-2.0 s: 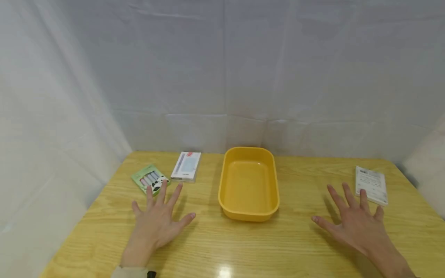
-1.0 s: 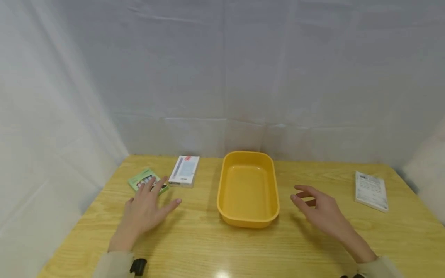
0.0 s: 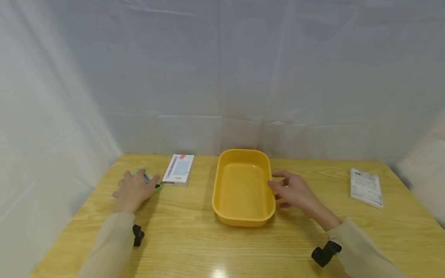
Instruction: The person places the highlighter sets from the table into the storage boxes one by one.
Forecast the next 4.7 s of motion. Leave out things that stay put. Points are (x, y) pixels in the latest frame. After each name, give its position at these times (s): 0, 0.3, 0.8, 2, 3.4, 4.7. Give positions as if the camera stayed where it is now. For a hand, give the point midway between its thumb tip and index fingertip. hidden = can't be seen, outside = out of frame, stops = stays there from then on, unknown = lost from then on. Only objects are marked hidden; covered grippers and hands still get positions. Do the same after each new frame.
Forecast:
green cow-print highlighter box: (145, 180) (143, 178) (132, 180) (139, 185) (202, 166) (249, 173)
yellow plastic storage box: (243, 188) (243, 187) (244, 188) (252, 194) stops
left hand: (149, 173) (150, 174) (139, 173) (142, 175) (204, 170) (249, 180)
right hand: (263, 177) (264, 179) (264, 179) (271, 185) stops

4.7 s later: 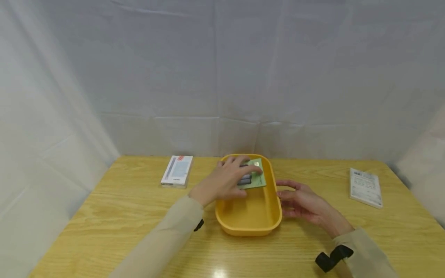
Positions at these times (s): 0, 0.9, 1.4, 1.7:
left hand: (248, 181) (245, 185) (231, 166) (196, 157)

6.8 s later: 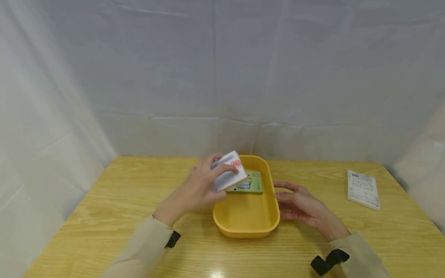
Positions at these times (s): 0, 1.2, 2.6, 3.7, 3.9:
white highlighter box with red label: (227, 172) (249, 194) (249, 207) stops
left hand: (225, 181) (245, 203) (250, 212) (220, 172) (212, 173)

